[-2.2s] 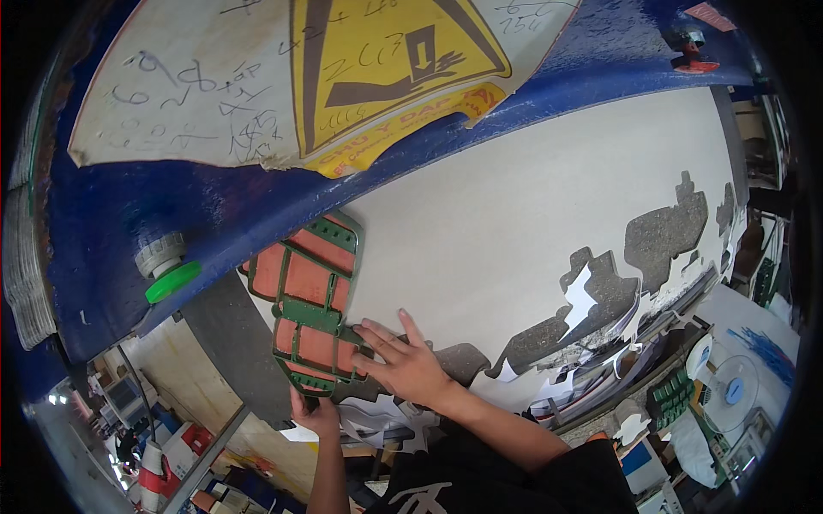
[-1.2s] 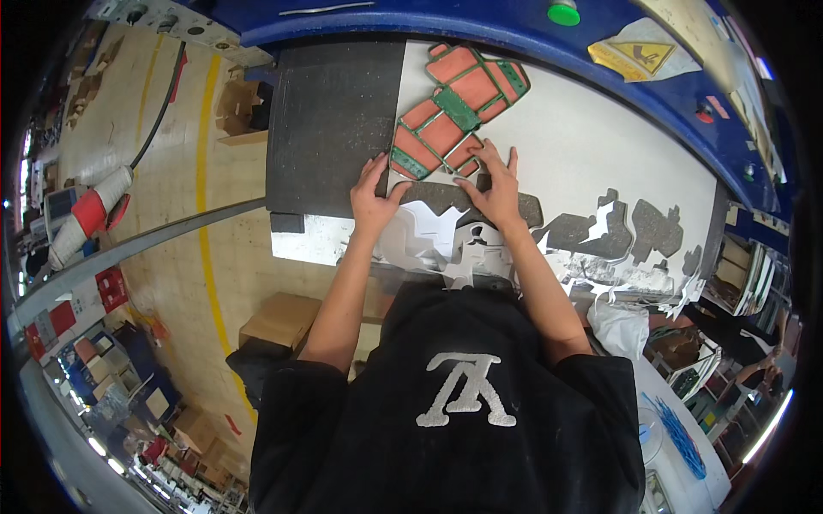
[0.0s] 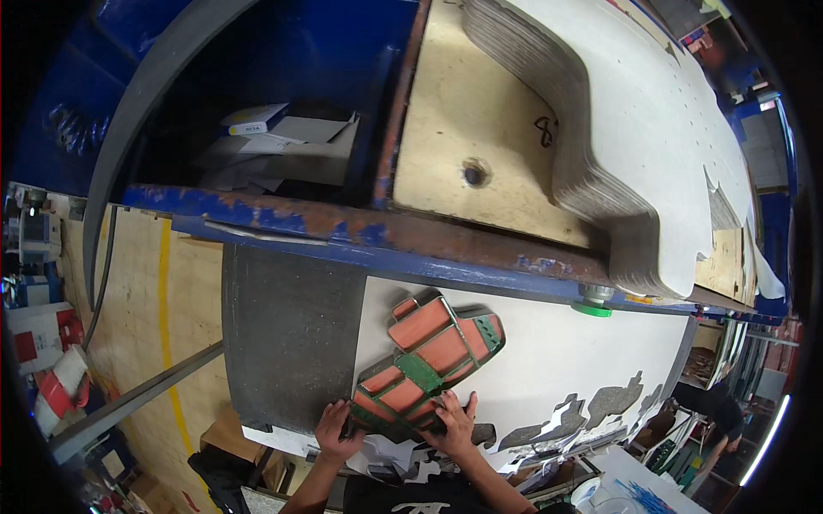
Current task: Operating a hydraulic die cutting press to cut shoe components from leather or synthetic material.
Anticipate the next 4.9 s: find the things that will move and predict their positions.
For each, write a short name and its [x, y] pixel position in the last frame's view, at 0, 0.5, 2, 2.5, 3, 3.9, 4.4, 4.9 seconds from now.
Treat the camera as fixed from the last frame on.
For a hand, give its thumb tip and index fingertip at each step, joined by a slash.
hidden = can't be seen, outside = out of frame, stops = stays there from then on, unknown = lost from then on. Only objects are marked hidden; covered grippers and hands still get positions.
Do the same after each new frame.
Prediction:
green and orange cutting die: [419, 371] [431, 346] [401, 337] stops
sliding press table with dark cutting board: [469, 360] [469, 360] [495, 353] [489, 362] [482, 362] [470, 346] [471, 337] [457, 366]
left hand: [361, 423]/[348, 406] [368, 410]/[352, 391] [356, 440]/[354, 433] [356, 430]/[353, 422] [361, 428]/[358, 420] [366, 420]/[355, 413] [370, 418]/[358, 409] [336, 433]/[336, 430]
right hand: [415, 427]/[437, 406] [419, 415]/[449, 381] [452, 484]/[468, 472] [412, 486]/[434, 473] [426, 465]/[449, 454] [433, 433]/[446, 420] [444, 423]/[454, 420] [428, 448]/[437, 438]

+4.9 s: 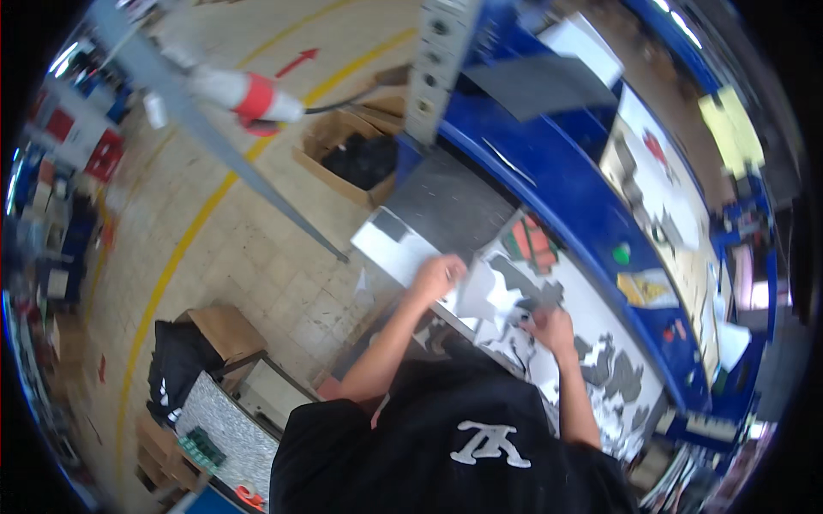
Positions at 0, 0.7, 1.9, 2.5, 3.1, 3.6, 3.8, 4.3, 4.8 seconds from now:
green and orange cutting die: [531, 242] [526, 261] [514, 268] [530, 280] [555, 333] [559, 334] [559, 334] [559, 334] [552, 321]
white die-cut shoe component: hidden hidden hidden hidden [523, 272] [523, 268] [519, 271] [509, 297] [462, 233]
sliding press table with dark cutting board: [540, 293] [529, 330] stops
left hand: [463, 276]/[463, 274] [463, 274]/[463, 272] [467, 254]/[458, 237] [501, 321]/[529, 267] [506, 306]/[506, 276] [493, 268]/[486, 264] [482, 264]/[482, 263] [489, 276]/[488, 261] [474, 241]/[456, 207]
right hand: [522, 331]/[535, 321] [498, 290]/[480, 261] [479, 304]/[491, 264] [553, 336]/[567, 330] [544, 348]/[572, 345] [502, 303]/[506, 301] [513, 287]/[499, 292] [511, 344]/[511, 335] [527, 308]/[566, 309]

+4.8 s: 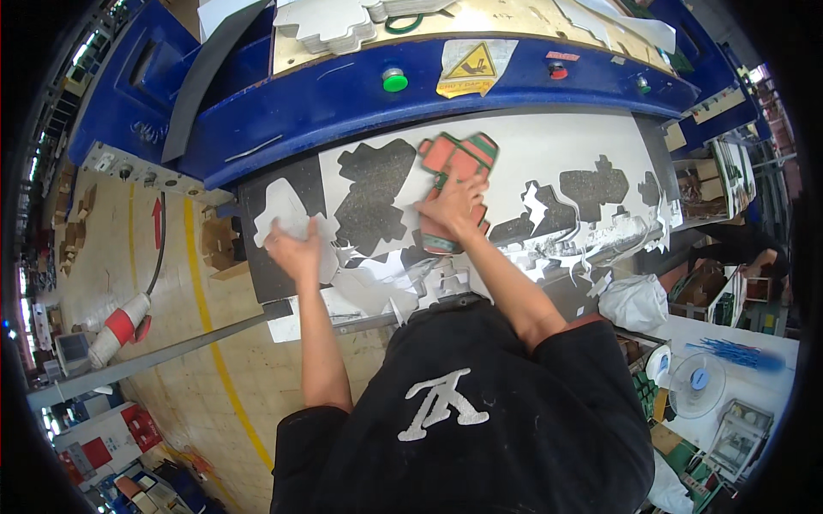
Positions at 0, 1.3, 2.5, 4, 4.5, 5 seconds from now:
green and orange cutting die: [453, 189] [447, 166] [460, 171] [434, 174] [435, 175] [446, 174]
left hand: [313, 221]/[276, 220] [426, 215]/[391, 187] [431, 220]/[405, 192] [402, 227]/[382, 190] [403, 229]/[378, 195] [422, 227]/[393, 196]
right hand: [417, 207]/[453, 166] [457, 221]/[467, 182] [463, 231]/[486, 193] [458, 189]/[426, 145] [450, 219]/[463, 183] [449, 235]/[465, 216]

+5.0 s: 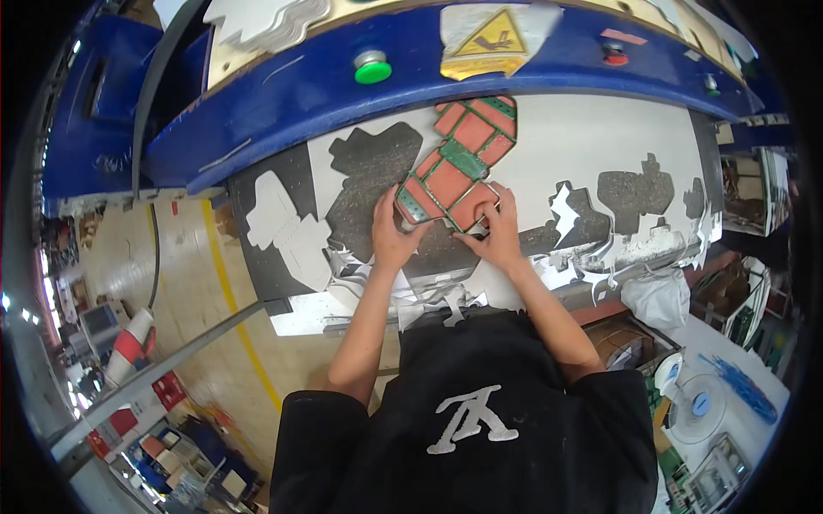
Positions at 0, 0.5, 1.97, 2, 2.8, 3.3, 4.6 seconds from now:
green and orange cutting die: [463, 159] [465, 156] [456, 162] [455, 162] [472, 184] [475, 177] [475, 163]
left hand: [430, 222]/[396, 186] [432, 220]/[400, 185] [419, 231]/[390, 195] [418, 231]/[388, 196] [423, 235]/[400, 208] [426, 238]/[404, 211] [432, 236]/[390, 197]
right hand: [462, 234]/[481, 214] [481, 225]/[491, 208] [474, 232]/[482, 217] [473, 232]/[481, 217] [484, 252]/[489, 234] [502, 184]/[520, 145] [514, 222]/[537, 162]

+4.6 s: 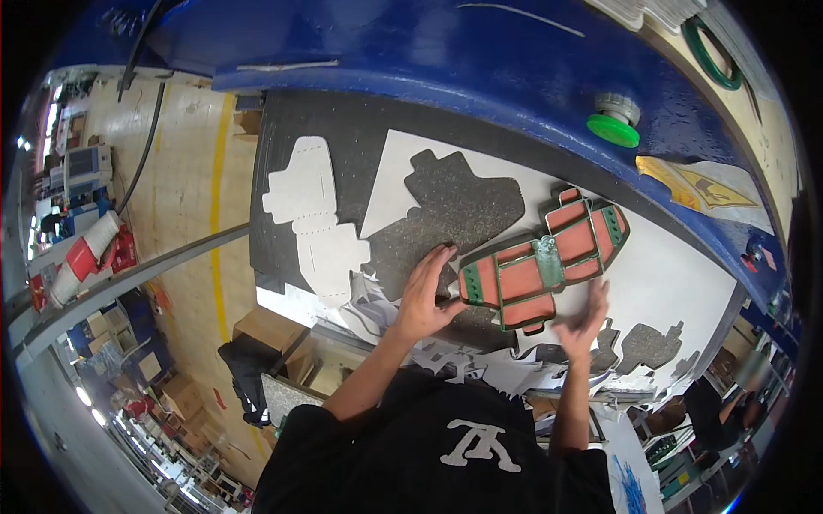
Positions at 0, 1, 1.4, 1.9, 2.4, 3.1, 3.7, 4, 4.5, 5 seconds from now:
green and orange cutting die: [548, 261] [541, 245] [540, 242] [544, 248] [552, 250] [553, 256] [538, 258] [530, 266] [488, 301] [510, 285]
left hand: [463, 300]/[445, 247] [457, 281]/[458, 240] [453, 280]/[455, 231] [459, 286]/[445, 234] [468, 287]/[467, 247] [466, 293]/[458, 243] [453, 294]/[451, 258] [450, 299]/[444, 261] [441, 301]/[438, 270] [442, 303]/[439, 266]
right hand: [543, 325]/[595, 283] [511, 307]/[531, 297] [515, 315]/[541, 288] [519, 310]/[536, 299] [528, 310]/[544, 301] [520, 320]/[543, 308] [579, 245]/[624, 216] [566, 254]/[604, 227] [556, 272]/[578, 250] [560, 270]/[587, 246]

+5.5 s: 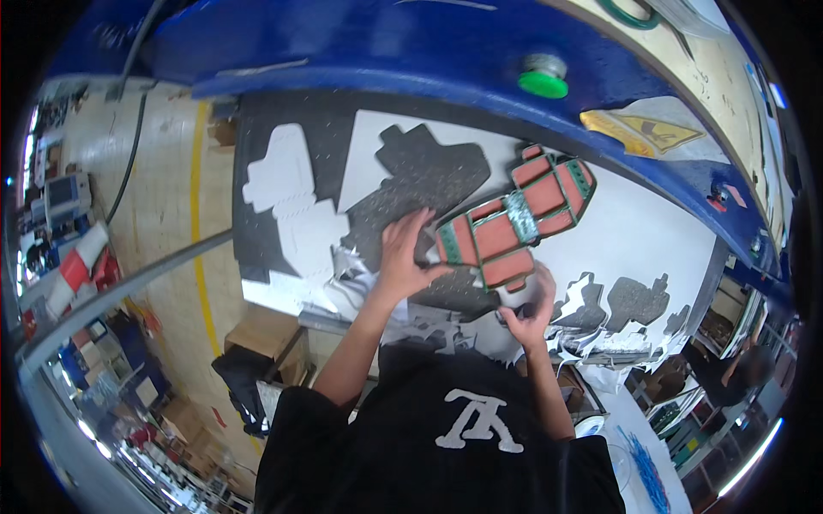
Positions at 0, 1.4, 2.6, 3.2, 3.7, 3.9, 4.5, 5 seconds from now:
green and orange cutting die: [519, 217] [510, 228] [522, 218] [519, 220] [530, 215] [525, 214] [497, 246] [593, 219]
left hand: [447, 267]/[427, 209] [438, 259]/[433, 210] [448, 266]/[423, 207] [442, 261]/[433, 211] [444, 275]/[423, 226] [437, 278]/[412, 228] [442, 285]/[415, 231] [530, 189]/[534, 135]
right hand: [502, 304]/[539, 272] [507, 279]/[522, 266] [510, 290]/[520, 274] [507, 287]/[519, 271] [502, 293]/[505, 277] [494, 297]/[497, 280] [497, 302]/[499, 284] [506, 301]/[527, 282]

